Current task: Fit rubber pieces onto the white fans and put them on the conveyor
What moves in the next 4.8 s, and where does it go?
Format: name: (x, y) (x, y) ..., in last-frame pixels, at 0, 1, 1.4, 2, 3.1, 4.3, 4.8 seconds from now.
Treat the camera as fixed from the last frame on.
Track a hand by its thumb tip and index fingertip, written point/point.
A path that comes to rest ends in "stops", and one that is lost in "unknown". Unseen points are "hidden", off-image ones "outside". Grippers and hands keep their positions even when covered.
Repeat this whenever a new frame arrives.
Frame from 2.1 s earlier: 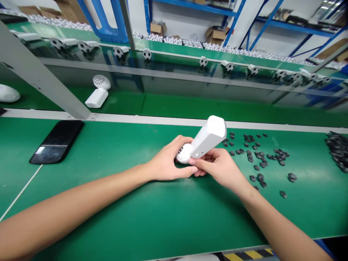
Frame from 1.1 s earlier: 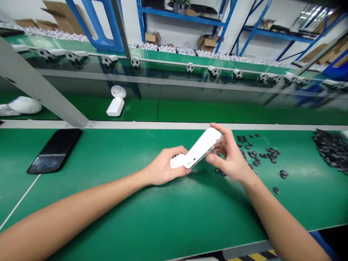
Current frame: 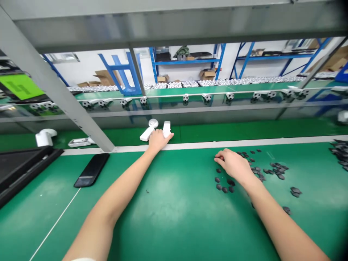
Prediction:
white handheld fan: (166, 130) (181, 130) stops
white handheld fan: (148, 130) (180, 167) (181, 175) (178, 175) stops
black rubber piece: hidden (199, 157) (191, 166) hidden (193, 170) hidden hidden
black rubber piece: hidden hidden hidden hidden hidden (221, 162) (211, 164)
left hand: (172, 133)/(165, 133) (191, 153)/(186, 149) (189, 157)/(190, 154) (197, 168)/(191, 158) (198, 173)/(194, 158) (197, 171)/(194, 158) (195, 166)/(190, 157)
right hand: (217, 158)/(217, 160) (202, 159)/(198, 160) (191, 167)/(195, 171) (193, 167)/(195, 167) (216, 160)/(228, 168) (222, 163)/(222, 162) (212, 154)/(214, 159)

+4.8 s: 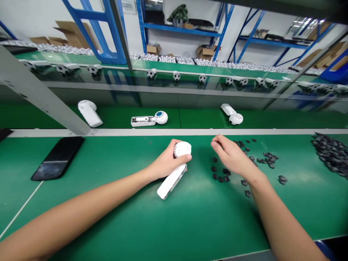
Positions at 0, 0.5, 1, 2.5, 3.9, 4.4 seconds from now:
white handheld fan: (175, 171) (188, 154) (185, 158) (191, 179) (183, 150) (182, 151)
black rubber piece: (210, 154) (197, 160) hidden hidden hidden hidden
left hand: (193, 156)/(186, 145) (192, 167)/(197, 143) (201, 175)/(194, 144) (200, 193)/(193, 170) (197, 179)/(188, 145) (198, 175)/(188, 147)
right hand: (212, 143)/(213, 149) (196, 164)/(201, 169) (188, 164)/(202, 170) (211, 153)/(211, 157) (188, 165)/(196, 161) (188, 165)/(189, 149)

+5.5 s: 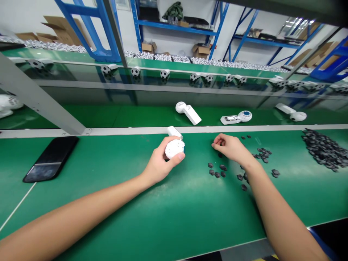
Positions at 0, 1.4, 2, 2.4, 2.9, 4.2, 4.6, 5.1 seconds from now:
white handheld fan: (175, 144) (178, 140) (182, 142) (168, 135) (183, 143) (186, 141) (170, 139) (195, 161)
left hand: (184, 155)/(180, 141) (193, 169)/(190, 156) (188, 163)/(190, 156) (184, 156)/(177, 137) (186, 164)/(189, 150) (185, 163)/(190, 149) (185, 159)/(182, 150) (194, 184)/(190, 170)
right hand: (213, 145)/(215, 145) (186, 164)/(191, 169) (219, 148)/(220, 148) (215, 144)/(216, 147) (186, 161)/(190, 162) (185, 158)/(191, 162) (188, 159)/(186, 167) (198, 165)/(200, 145)

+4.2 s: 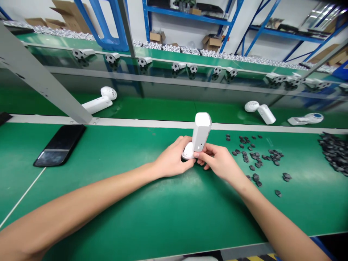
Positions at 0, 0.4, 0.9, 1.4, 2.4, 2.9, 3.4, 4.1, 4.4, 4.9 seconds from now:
white handheld fan: (198, 136) (183, 133) (210, 157) (217, 73) (221, 97) stops
white handheld fan: (101, 102) (101, 102) (101, 102) (101, 102) (158, 96) (201, 177) (194, 172) (191, 167) (189, 166) (187, 163)
black rubber piece: hidden hidden hidden hidden hidden hidden hidden hidden (225, 137) (212, 142)
left hand: (193, 159)/(198, 145) (195, 155)/(191, 145) (202, 181)/(198, 167) (179, 104)/(170, 105) (159, 96)/(155, 85) (201, 146)/(202, 172) (205, 163)/(200, 141) (201, 156)/(199, 140) (199, 153)/(196, 139) (200, 146)/(193, 137)
right hand: (194, 154)/(198, 159) (197, 156)/(194, 163) (208, 162)/(210, 141) (242, 134)/(237, 134) (228, 140)/(227, 142) (207, 155)/(196, 145) (229, 132)/(230, 138) (232, 135)/(231, 139) (226, 138)/(223, 139) (198, 151)/(199, 154)

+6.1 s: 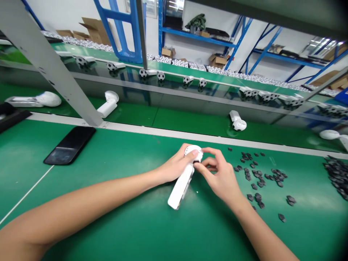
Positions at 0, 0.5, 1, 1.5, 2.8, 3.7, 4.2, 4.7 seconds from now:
white handheld fan: (184, 177) (186, 179) (184, 174) (201, 156) (202, 167) (190, 152) (192, 154) (194, 155)
black rubber piece: hidden hidden hidden hidden (232, 169) (229, 166) (204, 170) (201, 170)
left hand: (198, 150)/(197, 152) (198, 149)/(198, 155) (192, 145)/(196, 149) (199, 159)/(202, 140) (206, 184)/(212, 152) (197, 169)/(196, 146) (193, 171)/(198, 149) (201, 181)/(199, 150)
right hand: (197, 164)/(200, 151) (197, 164)/(195, 148) (231, 150)/(230, 150) (217, 169)/(217, 169) (232, 171)/(233, 170) (231, 167)/(228, 168) (205, 172)/(206, 176) (200, 173)/(204, 175)

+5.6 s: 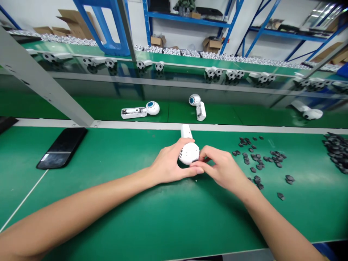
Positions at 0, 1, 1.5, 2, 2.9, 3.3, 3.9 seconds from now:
white handheld fan: (189, 147) (180, 138) (185, 130) (186, 134) (192, 141) (191, 142) (193, 135)
left hand: (201, 171)/(193, 144) (184, 144)/(183, 132) (189, 159)/(191, 142) (199, 173)/(196, 149) (195, 163)/(196, 157) (195, 161)/(195, 155) (195, 162)/(191, 144)
right hand: (193, 163)/(201, 165) (214, 162)/(217, 162) (198, 158)/(198, 160) (188, 161)/(200, 168) (218, 171)/(219, 169) (222, 176)/(224, 173) (204, 168)/(201, 164)

